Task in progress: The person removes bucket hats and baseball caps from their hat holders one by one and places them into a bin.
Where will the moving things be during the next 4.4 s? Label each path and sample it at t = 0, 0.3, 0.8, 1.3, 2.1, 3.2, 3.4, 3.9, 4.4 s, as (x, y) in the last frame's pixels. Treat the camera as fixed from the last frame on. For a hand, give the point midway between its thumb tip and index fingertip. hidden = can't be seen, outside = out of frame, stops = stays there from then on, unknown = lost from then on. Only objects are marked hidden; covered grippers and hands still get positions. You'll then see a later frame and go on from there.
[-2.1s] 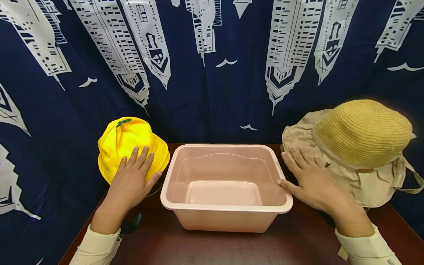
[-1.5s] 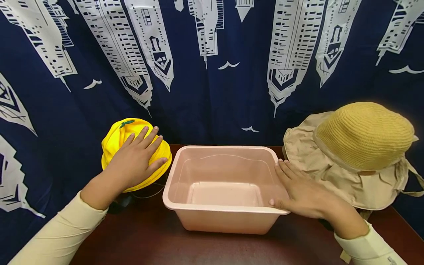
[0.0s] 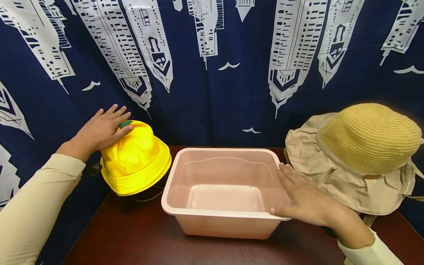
yellow bucket hat with green sprout: (136, 158) (136, 158) (134, 159) (135, 158) (135, 156) (157, 149) (172, 152) (202, 169) (222, 181)
left hand: (137, 120) (137, 121) (136, 122) (134, 121) (134, 121) (164, 108) (174, 108) (214, 128) (240, 147)

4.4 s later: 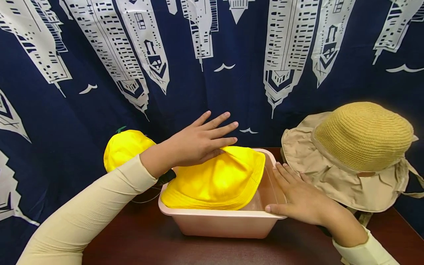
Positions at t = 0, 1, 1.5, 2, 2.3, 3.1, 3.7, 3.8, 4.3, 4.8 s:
yellow bucket hat with green sprout: (215, 180) (227, 194) (228, 196) (224, 193) stops
left hand: (234, 147) (240, 177) (239, 179) (236, 171) (219, 156) (160, 134) (133, 130) stops

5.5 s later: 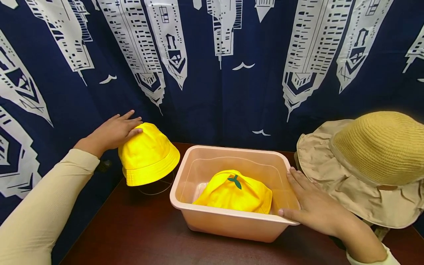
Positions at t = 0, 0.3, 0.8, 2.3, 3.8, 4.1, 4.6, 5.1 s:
yellow bucket hat with green sprout: (148, 155) (149, 155) (149, 156) (150, 152) (159, 152) (161, 152) stops
left hand: (147, 127) (147, 127) (146, 126) (145, 123) (151, 123) (153, 124) (157, 125) (160, 126)

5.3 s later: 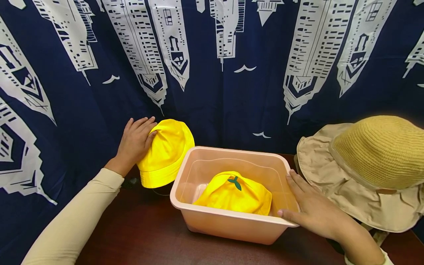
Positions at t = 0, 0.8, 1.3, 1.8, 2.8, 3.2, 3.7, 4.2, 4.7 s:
yellow bucket hat with green sprout: (166, 152) (168, 152) (170, 152) (170, 152) (159, 148) (160, 147) (162, 144) (159, 141) (159, 141)
left hand: (161, 127) (163, 127) (163, 126) (163, 126) (149, 117) (150, 117) (151, 114) (142, 111) (141, 111)

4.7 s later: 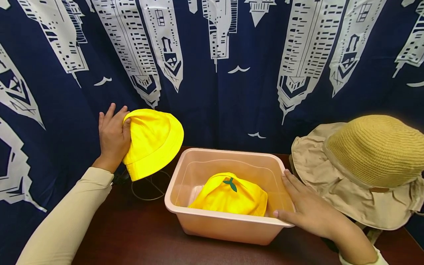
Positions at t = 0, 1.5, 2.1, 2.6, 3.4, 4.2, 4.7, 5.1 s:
yellow bucket hat with green sprout: (152, 143) (148, 147) (157, 146) (152, 145) (143, 148) (130, 154) (147, 147) (180, 153)
left hand: (134, 113) (128, 122) (138, 127) (130, 139) (118, 135) (103, 131) (131, 115) (178, 116)

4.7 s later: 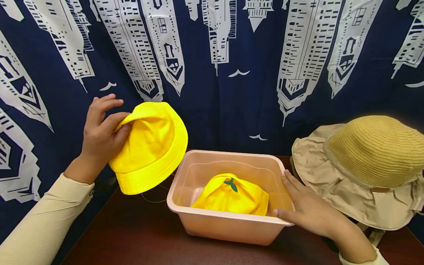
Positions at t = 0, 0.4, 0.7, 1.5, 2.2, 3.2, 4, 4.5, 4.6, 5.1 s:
yellow bucket hat with green sprout: (150, 148) (181, 153) (204, 168) (229, 178) (231, 191) stops
left hand: (134, 117) (178, 118) (210, 127) (247, 145) (247, 170) (218, 179) (241, 195) (232, 183) (220, 181) (191, 185)

